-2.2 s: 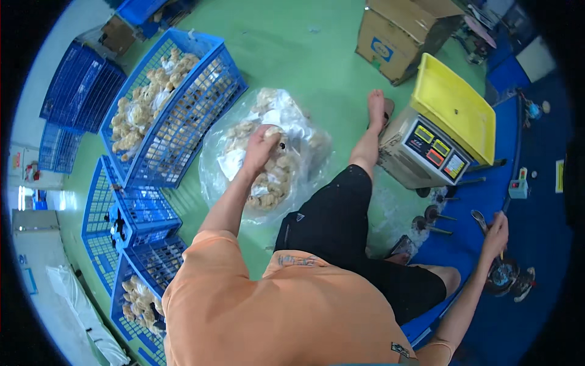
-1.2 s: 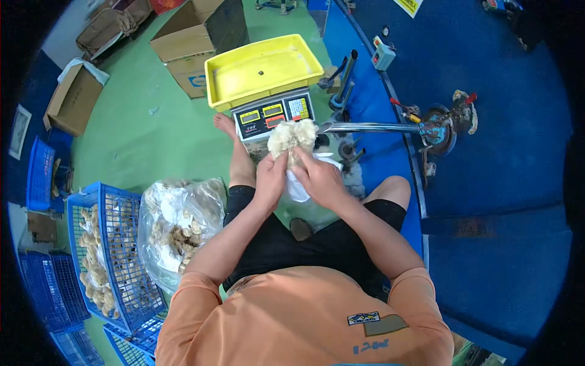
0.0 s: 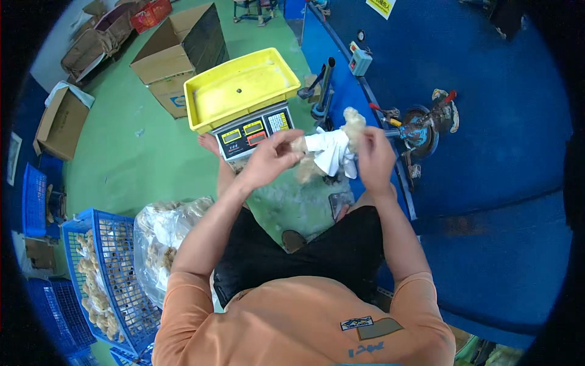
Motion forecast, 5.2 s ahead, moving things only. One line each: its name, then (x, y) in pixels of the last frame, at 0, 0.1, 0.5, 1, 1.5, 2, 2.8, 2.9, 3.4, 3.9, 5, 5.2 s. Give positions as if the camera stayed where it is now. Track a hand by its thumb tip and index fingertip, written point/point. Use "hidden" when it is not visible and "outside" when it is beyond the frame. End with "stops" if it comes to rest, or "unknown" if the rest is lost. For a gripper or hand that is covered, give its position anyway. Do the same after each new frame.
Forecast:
cream teddy bear in white shirt: (331, 151) (327, 147) (319, 153) (351, 142) (337, 146) (319, 148) (342, 134) (340, 133) (313, 141) (307, 149) (297, 155) (310, 157)
left hand: (302, 151)/(306, 141) (305, 155)/(309, 142) (305, 153)/(308, 140) (296, 145)/(303, 136) (300, 126)/(304, 125) (275, 129)/(282, 128) (309, 133)/(310, 132) (308, 129)/(309, 130) (275, 141)/(273, 132) (316, 174)/(293, 136) (292, 163)/(284, 136) (290, 166)/(293, 152)
right hand: (357, 142)/(363, 140) (339, 140)/(347, 134) (314, 148)/(321, 137) (360, 118)/(370, 121) (336, 148)/(341, 136) (310, 150)/(318, 137) (348, 114)/(360, 121) (343, 113)/(356, 121) (314, 112)/(328, 121) (318, 124)/(316, 122) (320, 139)/(329, 132) (322, 125)/(334, 121)

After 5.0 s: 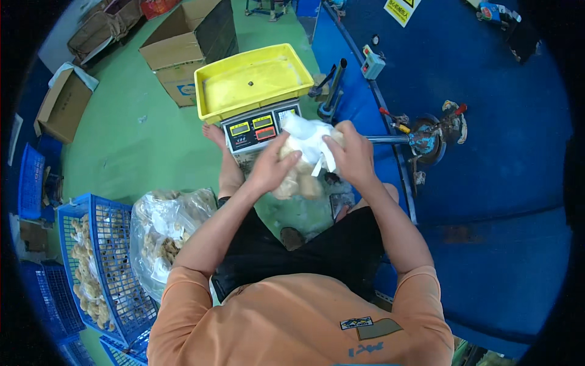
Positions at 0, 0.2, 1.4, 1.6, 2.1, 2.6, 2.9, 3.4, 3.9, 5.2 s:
cream teddy bear in white shirt: (307, 152) (319, 155) (336, 146) (347, 144) (322, 145) (331, 159) (325, 144) (312, 147) (333, 141) (310, 154)
left hand: (301, 160)/(295, 131) (299, 162)/(302, 149) (331, 165)/(328, 160) (336, 157)/(336, 154) (312, 133)/(316, 133) (307, 123)/(323, 122) (313, 126)/(321, 128) (304, 140)/(314, 134) (308, 129)/(313, 119) (324, 154)/(319, 133)
right hand: (332, 137)/(340, 132) (334, 124)/(346, 121) (348, 140)/(358, 138) (368, 140)/(379, 139) (338, 142)/(349, 137) (330, 143)/(343, 119) (322, 151)/(335, 128) (330, 143)/(330, 131) (331, 140)/(335, 132) (322, 154)/(329, 132)

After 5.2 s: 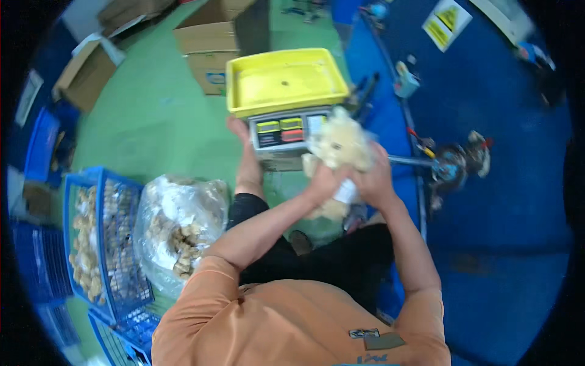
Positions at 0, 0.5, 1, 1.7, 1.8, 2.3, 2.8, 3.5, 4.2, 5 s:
cream teddy bear in white shirt: (339, 167) (337, 166) (268, 72) (268, 77) (268, 77) (260, 76) (262, 70) (267, 194) (83, 283) hidden
left hand: (351, 169)/(349, 147) (355, 171)/(354, 146) (288, 82)/(297, 57) (294, 210)/(295, 203) (286, 187)/(288, 179) (290, 81)/(297, 63) (276, 84)/(267, 59) (282, 212)/(273, 178) (102, 251)/(94, 245) (211, 249)/(210, 249)
right hand: (349, 168)/(358, 147) (363, 159)/(364, 145) (336, 160)/(335, 156) (328, 155)/(326, 149) (338, 146)/(336, 141) (364, 131)/(368, 136) (365, 133)/(369, 133) (282, 217)/(275, 208) (290, 194)/(286, 194) (310, 222)/(309, 224)

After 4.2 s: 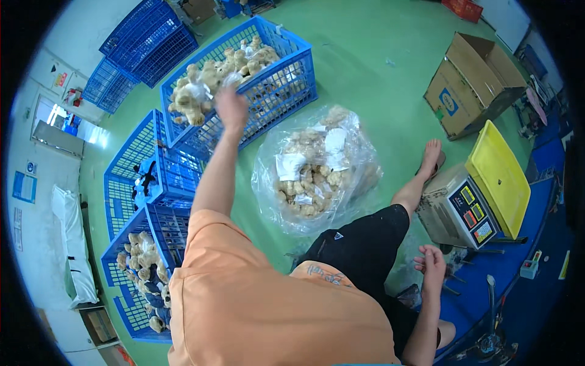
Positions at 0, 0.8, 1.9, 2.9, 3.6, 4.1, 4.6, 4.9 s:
cream teddy bear in white shirt: hidden hidden (452, 258) (469, 261) (483, 292) (476, 278) (481, 295) (487, 294)
left hand: (245, 97)/(244, 85) (317, 199)/(316, 197) (437, 247)/(434, 246) (483, 248)/(485, 248) (480, 276)/(486, 269) (484, 262)/(481, 264) (477, 275)/(480, 274) (477, 258)/(484, 248)
right hand: (432, 251)/(428, 246) (412, 278)/(407, 276) (459, 269)/(465, 261) (460, 272)/(463, 273) (487, 287)/(492, 291) (475, 276)/(484, 279) (495, 288)/(500, 290) (481, 286)/(491, 282)

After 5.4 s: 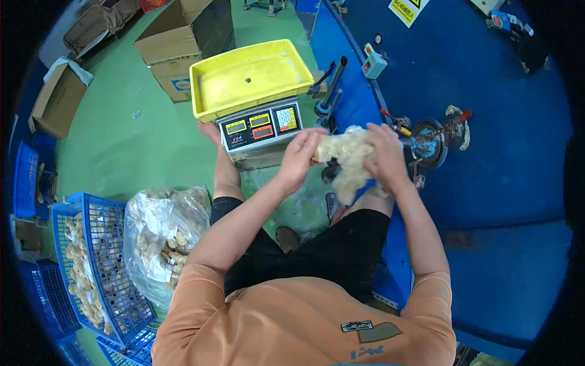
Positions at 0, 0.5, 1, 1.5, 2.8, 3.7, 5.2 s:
cream teddy bear in white shirt: (352, 157) (338, 152) (345, 141) (337, 141) (324, 146) (342, 145) (313, 154)
left hand: (315, 134)/(324, 134) (305, 129)/(304, 127) (307, 134)/(309, 129) (296, 128)/(301, 130) (316, 169)/(299, 127) (327, 148)/(328, 146) (295, 147)/(309, 142)
right hand: (367, 150)/(368, 136) (347, 149)/(344, 134) (364, 134)/(372, 131) (351, 133)/(360, 129) (358, 158)/(362, 147) (376, 152)/(382, 146) (322, 145)/(325, 133)

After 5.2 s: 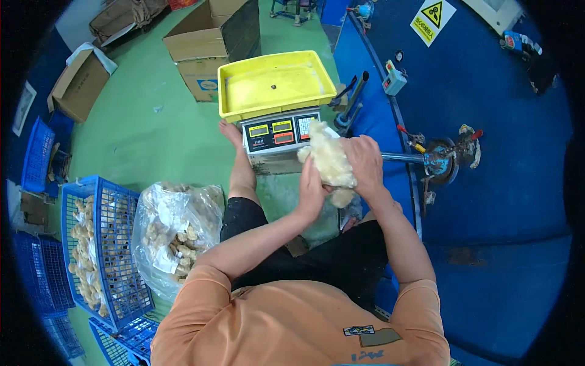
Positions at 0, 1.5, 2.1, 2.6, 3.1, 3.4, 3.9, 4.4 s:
cream teddy bear in white shirt: (329, 163) (344, 158) (322, 163) (328, 164) (325, 154) (322, 151) (271, 93) (259, 78)
left hand: (313, 154)/(326, 152) (332, 160)/(329, 142) (337, 168)/(327, 153) (344, 164)/(337, 147) (338, 173)/(334, 149) (337, 169)/(335, 141) (282, 110)/(287, 78) (279, 109)/(278, 88)
right hand: (338, 155)/(342, 143) (353, 156)/(354, 143) (334, 160)/(339, 138) (338, 160)/(349, 135) (334, 164)/(343, 140) (337, 162)/(342, 146) (321, 158)/(326, 158) (308, 152)/(324, 156)

